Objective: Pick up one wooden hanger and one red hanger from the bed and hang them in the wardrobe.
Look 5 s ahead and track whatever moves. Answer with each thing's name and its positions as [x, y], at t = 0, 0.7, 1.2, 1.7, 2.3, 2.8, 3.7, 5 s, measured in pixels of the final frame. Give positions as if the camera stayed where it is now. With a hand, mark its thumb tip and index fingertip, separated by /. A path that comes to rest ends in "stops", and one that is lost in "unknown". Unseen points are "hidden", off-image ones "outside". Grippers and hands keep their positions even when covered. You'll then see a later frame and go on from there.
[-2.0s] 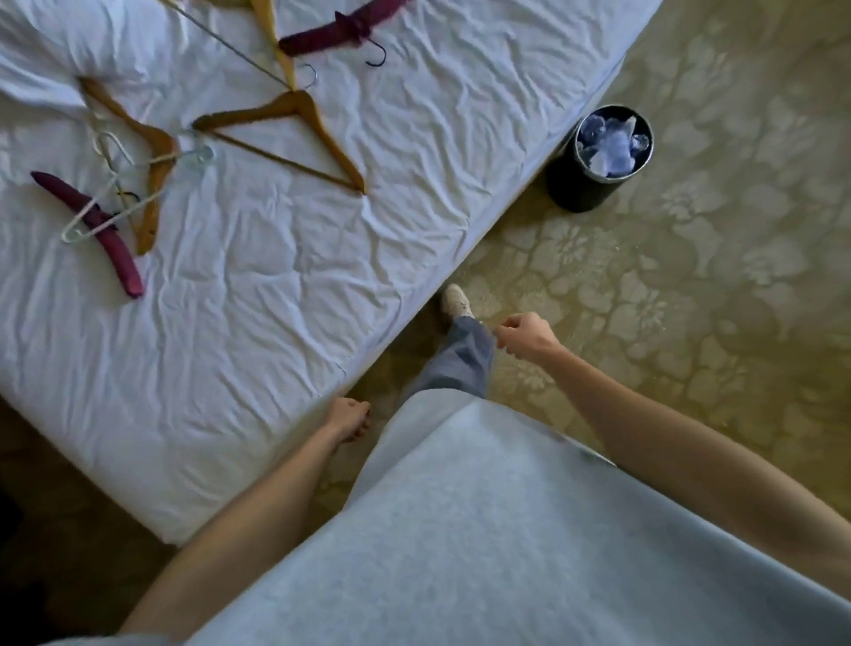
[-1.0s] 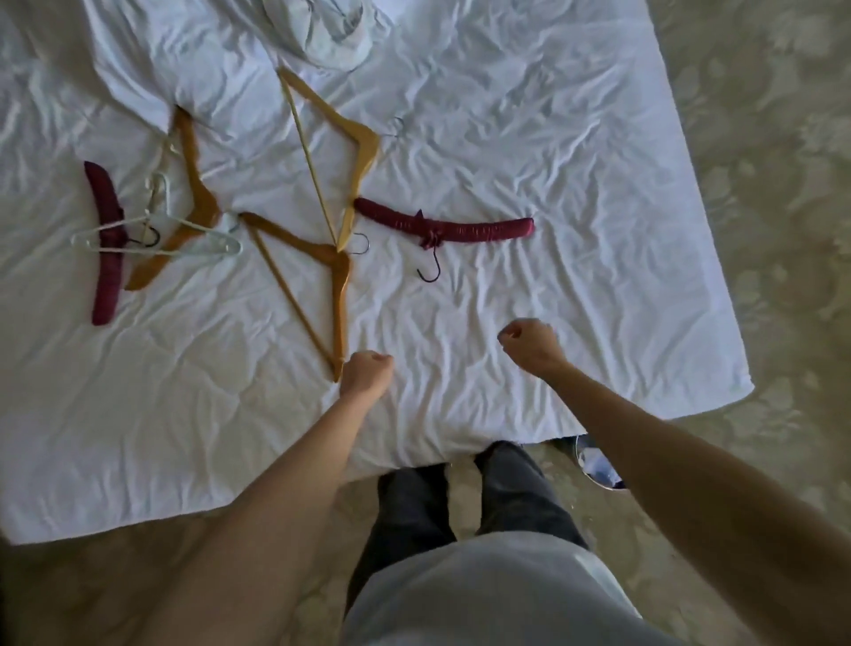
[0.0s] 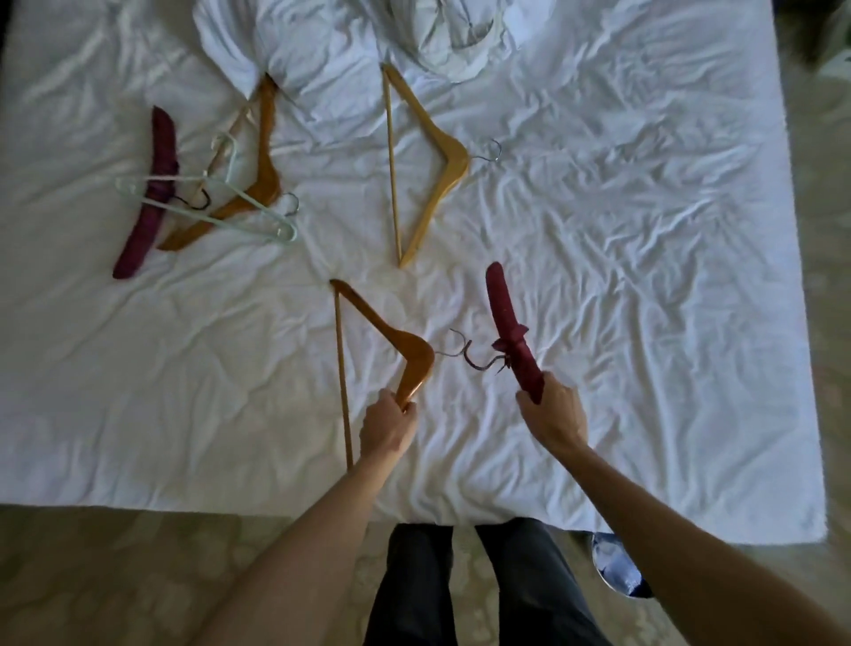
brown wooden hanger: [410, 353] [264, 508] outside outside outside outside outside hidden
red padded hanger: [513, 340] [379, 457] outside outside outside outside outside hidden
left hand: [413, 399]/[403, 404] [291, 529]/[315, 536] outside outside outside outside unknown
right hand: [523, 396]/[534, 391] [362, 526]/[383, 536] outside outside outside outside unknown

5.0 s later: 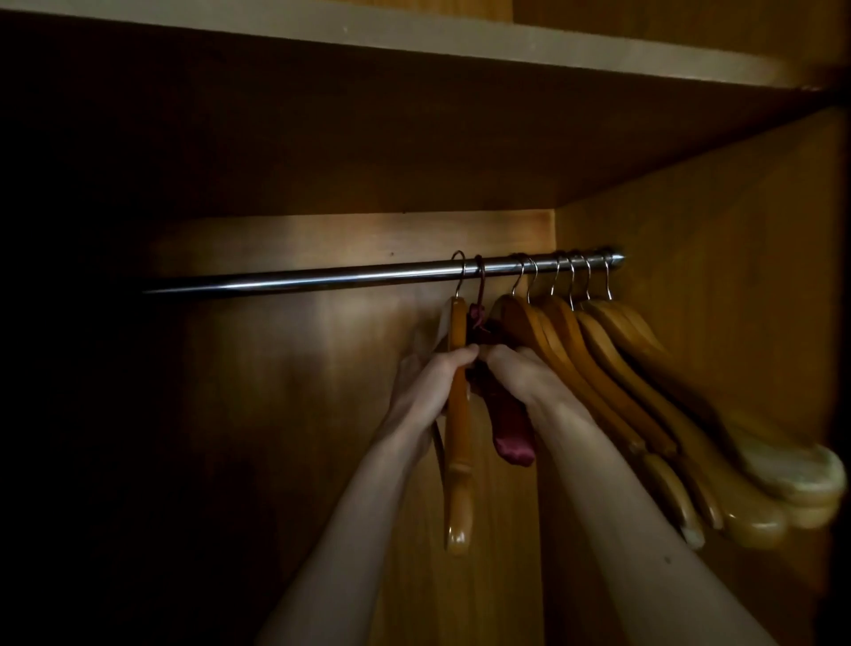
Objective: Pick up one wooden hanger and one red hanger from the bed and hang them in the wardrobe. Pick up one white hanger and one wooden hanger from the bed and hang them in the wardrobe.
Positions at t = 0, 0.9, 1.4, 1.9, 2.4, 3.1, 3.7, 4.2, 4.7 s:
brown wooden hanger: [457, 400] [459, 470] hidden hidden hidden hidden hidden hidden hidden
left hand: [471, 343]/[473, 369] outside outside unknown
right hand: [474, 350]/[471, 372] outside outside unknown

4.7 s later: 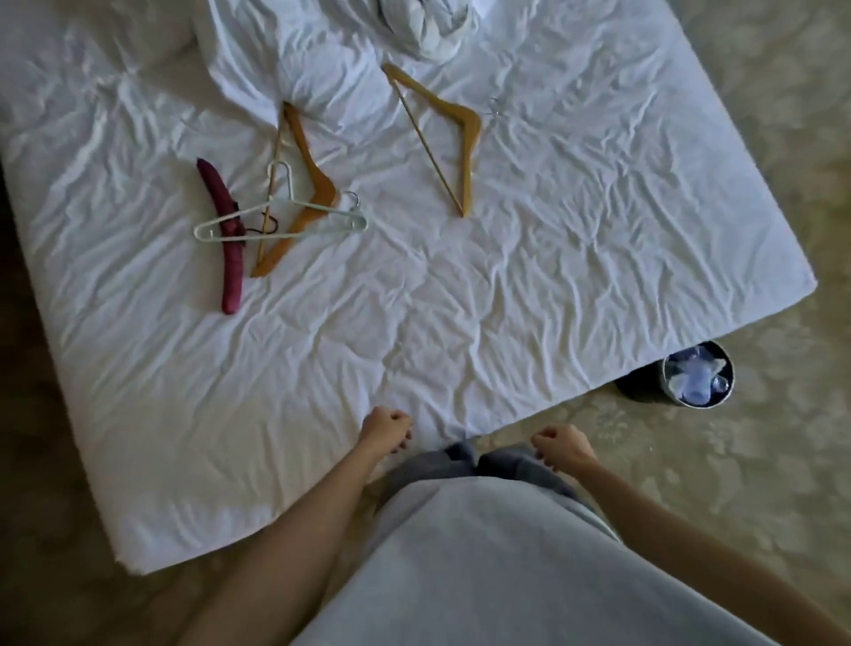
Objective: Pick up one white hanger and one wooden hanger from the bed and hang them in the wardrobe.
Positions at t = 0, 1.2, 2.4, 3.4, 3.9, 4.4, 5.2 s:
white plastic hanger: [282, 213] [280, 217] [329, 374] outside outside hidden hidden
light wooden hanger: [459, 123] [468, 135] [375, 300] outside outside hidden hidden
left hand: [405, 422]/[410, 436] [323, 201]/[333, 225] [341, 363]/[369, 377] outside outside unknown
right hand: [542, 445]/[540, 458] [450, 165]/[470, 161] [380, 327]/[366, 324] outside outside unknown

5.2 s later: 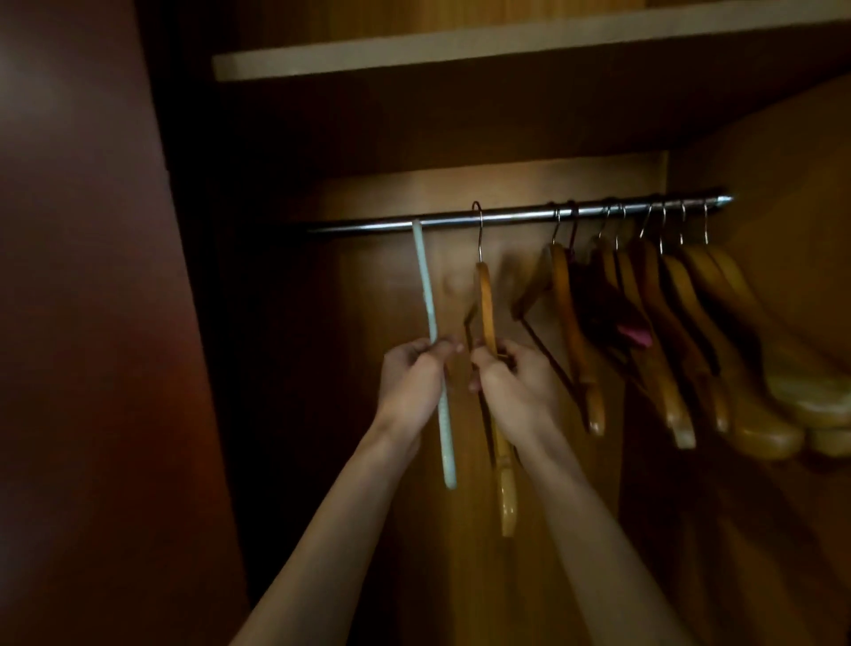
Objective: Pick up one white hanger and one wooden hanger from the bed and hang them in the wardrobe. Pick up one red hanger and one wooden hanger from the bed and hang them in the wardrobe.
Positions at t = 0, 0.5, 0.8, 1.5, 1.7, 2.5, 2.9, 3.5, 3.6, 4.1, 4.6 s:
white plastic hanger: [437, 360] [472, 289] [500, 291] [518, 310] [518, 310] hidden hidden hidden hidden hidden hidden
light wooden hanger: [492, 366] [509, 321] [530, 322] [553, 337] [565, 356] hidden hidden hidden hidden hidden hidden
left hand: [452, 339]/[468, 355] [495, 277]/[495, 288] [521, 275]/[522, 285] [499, 358]/[519, 379] [531, 516]/[543, 541] outside outside unknown
right hand: [478, 344]/[467, 353] [498, 292]/[488, 303] [519, 302]/[507, 307] [561, 369]/[548, 375] [580, 478]/[562, 475] outside unknown

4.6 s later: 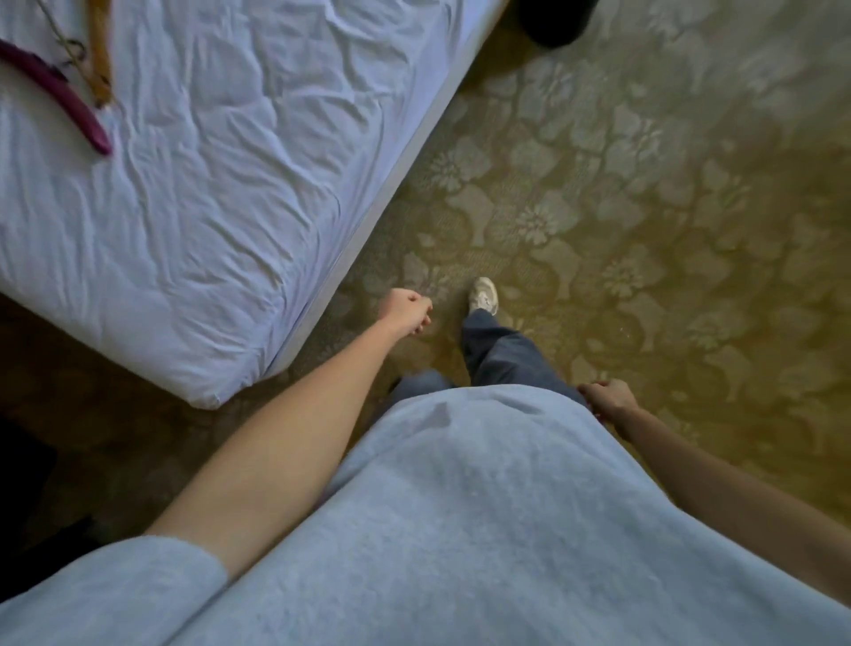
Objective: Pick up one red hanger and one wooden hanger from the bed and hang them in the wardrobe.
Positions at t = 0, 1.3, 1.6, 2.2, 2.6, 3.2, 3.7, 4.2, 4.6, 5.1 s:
red padded hanger: [53, 87] [53, 87] [53, 87] [53, 87] [50, 85] [154, 89] [169, 85] [155, 51] outside [267, 44]
brown wooden hanger: [98, 47] [98, 47] [98, 47] [98, 47] [134, 23] outside outside outside outside [231, 48]
left hand: [427, 305]/[432, 315] [378, 5]/[391, 3] outside [66, 47]/[83, 67] [80, 99]/[69, 113] [187, 88]/[194, 106] [201, 82]/[201, 99] [159, 30]/[168, 46] outside [219, 4]/[244, 12]
right hand: [583, 394]/[579, 405] outside outside outside [78, 12]/[112, 29] outside outside outside outside outside

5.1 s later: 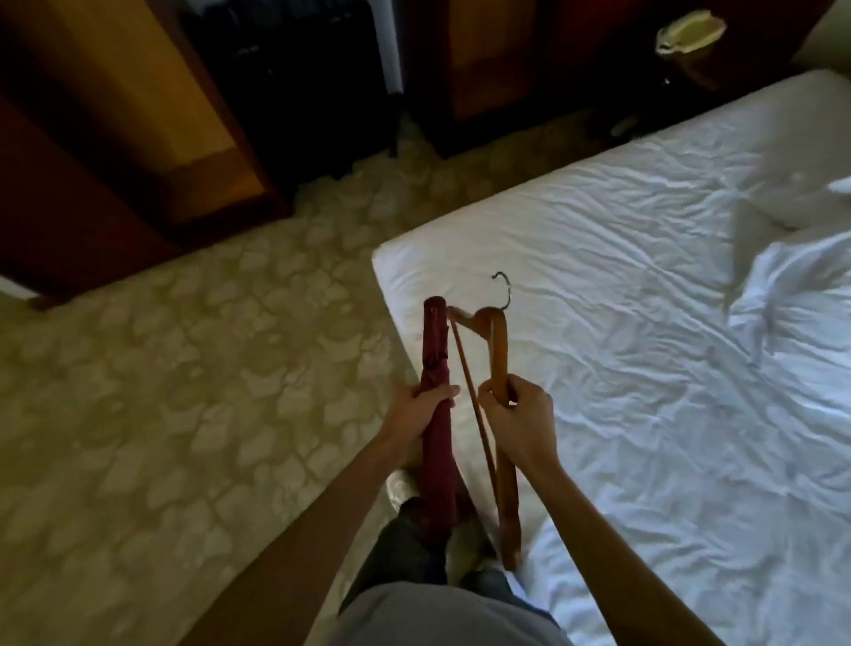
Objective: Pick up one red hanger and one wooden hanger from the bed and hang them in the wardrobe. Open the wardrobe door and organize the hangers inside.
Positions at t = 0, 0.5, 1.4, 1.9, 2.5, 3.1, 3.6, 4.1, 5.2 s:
red padded hanger: [436, 406] [174, 347] outside outside outside outside outside outside hidden
brown wooden hanger: [500, 393] [208, 306] outside outside outside outside outside outside hidden
left hand: [458, 390]/[454, 403] [193, 328]/[197, 345] [6, 71]/[27, 94] outside outside outside outside outside outside
right hand: [484, 393]/[484, 404] [204, 308]/[216, 324] outside/[5, 68] outside outside outside outside outside outside

